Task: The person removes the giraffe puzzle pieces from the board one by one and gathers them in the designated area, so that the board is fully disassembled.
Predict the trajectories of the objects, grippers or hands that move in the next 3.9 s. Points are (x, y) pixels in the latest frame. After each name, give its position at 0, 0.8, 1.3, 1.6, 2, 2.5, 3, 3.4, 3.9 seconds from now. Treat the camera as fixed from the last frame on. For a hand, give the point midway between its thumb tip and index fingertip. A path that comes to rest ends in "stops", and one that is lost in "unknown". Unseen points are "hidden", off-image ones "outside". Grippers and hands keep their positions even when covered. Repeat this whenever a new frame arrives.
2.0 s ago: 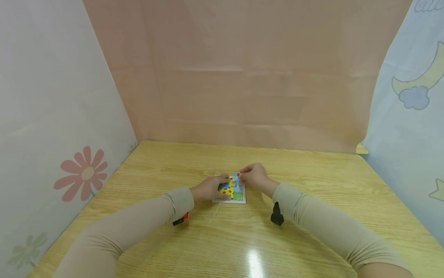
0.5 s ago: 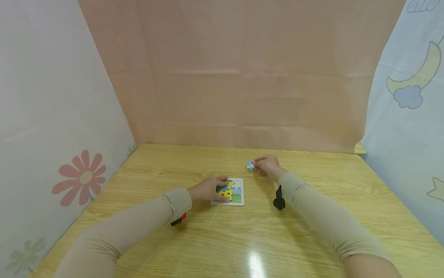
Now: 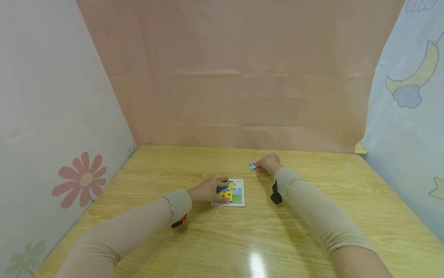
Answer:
right hand: (262, 165) (264, 165) (263, 164) (261, 164) (255, 166) (246, 175) (241, 186) (241, 191) (241, 192)

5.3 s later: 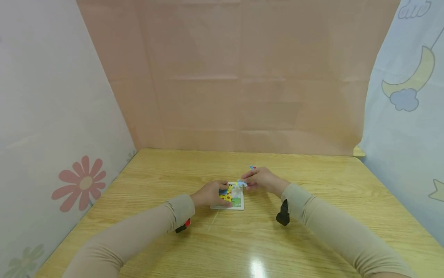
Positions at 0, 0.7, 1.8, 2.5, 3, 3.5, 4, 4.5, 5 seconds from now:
light blue puzzle piece with yellow tab: (242, 184) (249, 171) (267, 166) (270, 169) stops
right hand: (247, 182) (256, 171) (274, 165) (278, 167) (279, 168) (280, 170) (280, 169) (280, 166) (271, 164)

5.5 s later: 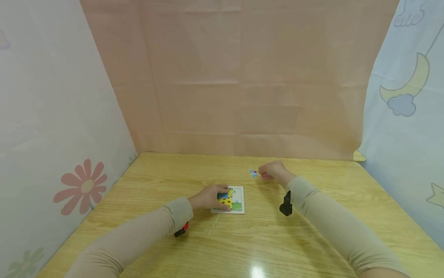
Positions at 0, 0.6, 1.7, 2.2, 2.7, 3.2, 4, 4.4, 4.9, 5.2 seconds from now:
green grass puzzle piece: (237, 207) (237, 207) (237, 206) (237, 205) (240, 200) (249, 186) (263, 176) (271, 171) (283, 168) (286, 172)
right hand: (262, 172) (248, 188) (243, 210) (244, 206) (246, 197) (255, 185) (270, 175) (279, 170) (291, 168) (295, 171)

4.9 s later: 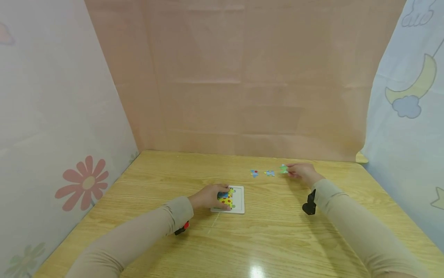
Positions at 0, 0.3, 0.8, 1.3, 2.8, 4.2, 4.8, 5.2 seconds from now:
right hand: (292, 169) (296, 172) (296, 174) (296, 173) (272, 174) (237, 192) stops

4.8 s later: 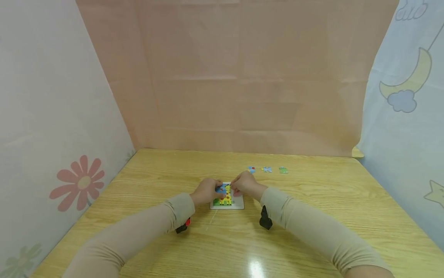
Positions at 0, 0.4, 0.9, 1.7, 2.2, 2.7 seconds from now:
giraffe head puzzle piece: (227, 188) (227, 187) (227, 188) (228, 182) (241, 175) (256, 166)
right hand: (234, 189) (235, 190) (234, 190) (237, 182) (249, 173) (265, 165)

